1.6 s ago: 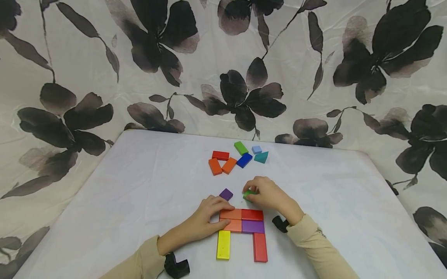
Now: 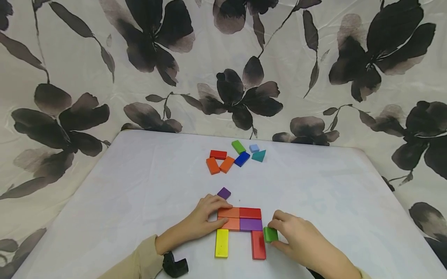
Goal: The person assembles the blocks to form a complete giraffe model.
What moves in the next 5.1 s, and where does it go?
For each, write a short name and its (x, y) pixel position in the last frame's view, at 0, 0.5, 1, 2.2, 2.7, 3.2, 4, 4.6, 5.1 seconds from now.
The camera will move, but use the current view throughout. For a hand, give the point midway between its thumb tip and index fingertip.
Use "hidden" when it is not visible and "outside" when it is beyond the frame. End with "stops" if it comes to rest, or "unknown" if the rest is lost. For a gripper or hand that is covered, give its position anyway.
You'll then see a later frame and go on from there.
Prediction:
green square block: (270, 234) (262, 273) (259, 271) (260, 267) stops
right hand: (263, 238) (250, 275) (247, 273) (250, 266) (249, 268) (247, 267) (248, 265) (246, 264) (244, 242)

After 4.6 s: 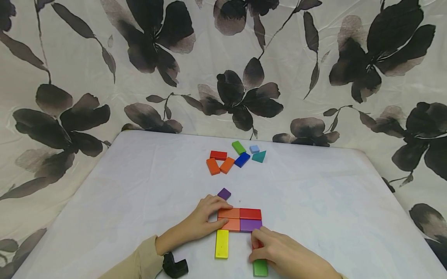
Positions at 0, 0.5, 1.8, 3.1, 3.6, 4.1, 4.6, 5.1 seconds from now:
purple square block: (224, 194) (224, 194) (224, 194) (224, 194) (224, 194) (224, 195) (218, 195) (220, 222)
left hand: (225, 213) (225, 213) (224, 213) (225, 213) (220, 200) (220, 196) (216, 196) (219, 224)
right hand: (246, 264) (244, 243) (238, 246) (243, 241) stops

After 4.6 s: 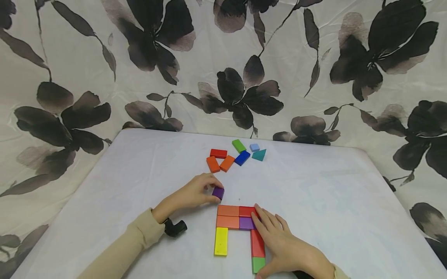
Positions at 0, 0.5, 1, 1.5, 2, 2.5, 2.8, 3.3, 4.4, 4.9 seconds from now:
purple square block: (218, 193) (219, 220) (222, 262) stops
left hand: (216, 194) (218, 222) (220, 262) (217, 262) (212, 265) (208, 269) (210, 270) (212, 263) (225, 241) (225, 234)

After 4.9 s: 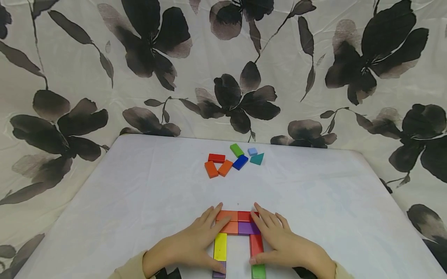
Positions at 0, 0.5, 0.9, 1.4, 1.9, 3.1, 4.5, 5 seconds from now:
dark blue rectangular block: (240, 163) (240, 163) (240, 163) (239, 165) (254, 177) (270, 211) (264, 215) (264, 214)
right hand: (242, 232) (244, 191) (239, 166) (233, 166) (246, 180) (262, 215) (256, 214) (256, 213)

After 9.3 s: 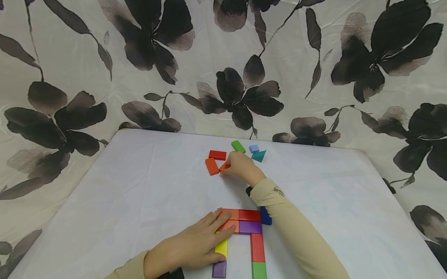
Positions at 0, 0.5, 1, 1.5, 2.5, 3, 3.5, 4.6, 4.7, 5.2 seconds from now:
orange rectangular block: (225, 167) (231, 173) (244, 173) (259, 175) (265, 190) stops
right hand: (218, 170) (224, 174) (237, 175) (250, 175) (258, 188) (259, 190) (258, 191) (257, 214) (256, 214) (256, 189)

